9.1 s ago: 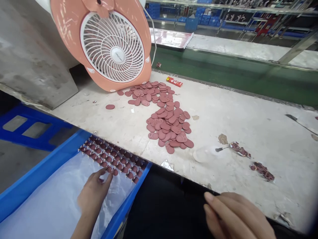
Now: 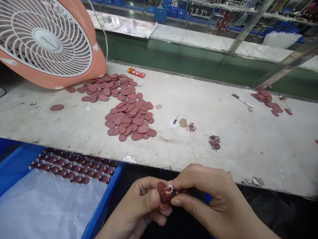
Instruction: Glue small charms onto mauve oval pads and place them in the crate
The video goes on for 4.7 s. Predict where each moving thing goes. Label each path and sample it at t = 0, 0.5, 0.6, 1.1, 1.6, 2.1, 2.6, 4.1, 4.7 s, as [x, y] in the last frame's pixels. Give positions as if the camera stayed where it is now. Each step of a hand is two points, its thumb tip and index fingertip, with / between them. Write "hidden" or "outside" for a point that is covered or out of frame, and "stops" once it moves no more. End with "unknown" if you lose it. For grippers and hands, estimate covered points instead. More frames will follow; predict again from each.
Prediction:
mauve oval pad: [163, 196] [163, 197] [162, 197] [164, 209] [170, 208] [169, 208] [168, 203] [163, 195] [157, 194]
small figurine charm: [169, 191] [169, 197] [169, 197] [171, 215] [176, 215] [175, 215] [174, 209] [167, 198] [161, 193]
left hand: [163, 190]/[169, 192] [163, 189]/[171, 193] [162, 188]/[171, 193] [166, 206]/[172, 201] [170, 207]/[176, 202] [171, 204]/[176, 200] [170, 198]/[176, 199] [164, 186]/[171, 192] [153, 182]/[164, 187]
right hand: [172, 197]/[165, 195] [173, 200]/[168, 204] [173, 201]/[169, 204] [176, 219]/[166, 218] [181, 216]/[173, 217] [182, 213]/[175, 212] [180, 206]/[174, 207] [174, 200]/[166, 203] [184, 208]/[179, 178]

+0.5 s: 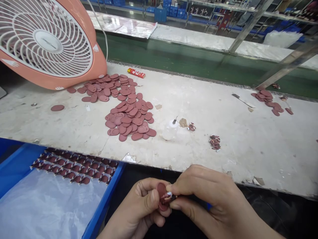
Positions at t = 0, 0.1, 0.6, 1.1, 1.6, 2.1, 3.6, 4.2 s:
mauve oval pad: [162, 197] [162, 197] [164, 209] [169, 208] [169, 208] [168, 203] [162, 195] [157, 194]
small figurine charm: [168, 197] [168, 197] [170, 215] [175, 215] [175, 215] [173, 208] [166, 198] [161, 193]
left hand: [163, 189]/[170, 193] [161, 188]/[170, 192] [165, 205]/[171, 201] [170, 206]/[176, 201] [170, 204]/[175, 200] [170, 198]/[175, 198] [163, 186]/[170, 192] [153, 181]/[163, 186]
right hand: [173, 200]/[167, 204] [173, 201]/[168, 204] [176, 219]/[165, 217] [181, 216]/[172, 216] [181, 212]/[174, 212] [179, 206]/[173, 207] [174, 200]/[165, 202] [183, 207]/[178, 178]

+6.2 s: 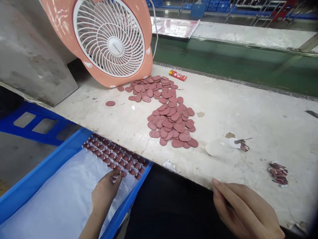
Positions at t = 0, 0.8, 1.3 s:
left hand: [122, 173]/[120, 173] [125, 166]/[123, 165] [123, 167]/[123, 165]

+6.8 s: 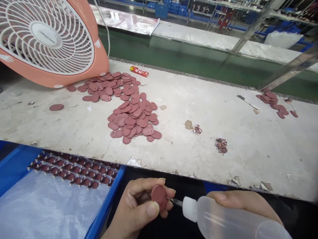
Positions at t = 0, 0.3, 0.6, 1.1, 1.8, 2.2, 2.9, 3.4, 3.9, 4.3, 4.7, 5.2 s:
translucent glue bottle: hidden hidden [186, 137] [179, 139] stops
mauve oval pad: [159, 198] [155, 191] [156, 193] [158, 196] [161, 202] [162, 201] [160, 201] [162, 199] [163, 199] [161, 197] [163, 204] [163, 202]
small figurine charm: [197, 129] [197, 129] [197, 129] [201, 141] [214, 178] [176, 187] [171, 194] [168, 199] [169, 198] [164, 198] [166, 209] [166, 207]
left hand: [159, 206]/[161, 181] [155, 195]/[155, 176] unknown

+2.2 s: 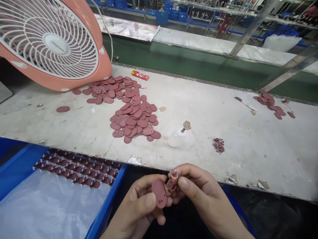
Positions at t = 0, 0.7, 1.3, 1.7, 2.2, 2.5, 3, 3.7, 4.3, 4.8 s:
mauve oval pad: [160, 193] [158, 195] [159, 193] [160, 193] [159, 192] [160, 198] [161, 196] [160, 191] [159, 190] [152, 187]
small figurine charm: [172, 181] [168, 187] [165, 191] [166, 191] [162, 192] [163, 202] [163, 200] [162, 193] [161, 193] [154, 185]
left hand: [158, 192]/[163, 179] [156, 190]/[165, 186] [158, 189]/[165, 188] [160, 190]/[166, 187] [158, 190]/[164, 183] [161, 196]/[165, 186] [162, 196]/[166, 185] [162, 190]/[163, 181] [160, 189]/[163, 182] [149, 184]/[157, 176]
right hand: [177, 178]/[172, 176] [170, 192]/[164, 185] [169, 194]/[155, 189] [172, 195]/[160, 194] [173, 192]/[164, 199] [174, 197]/[165, 204] [174, 197]/[164, 203] [173, 192]/[163, 197] [172, 194]/[161, 198] [178, 196]/[172, 176]

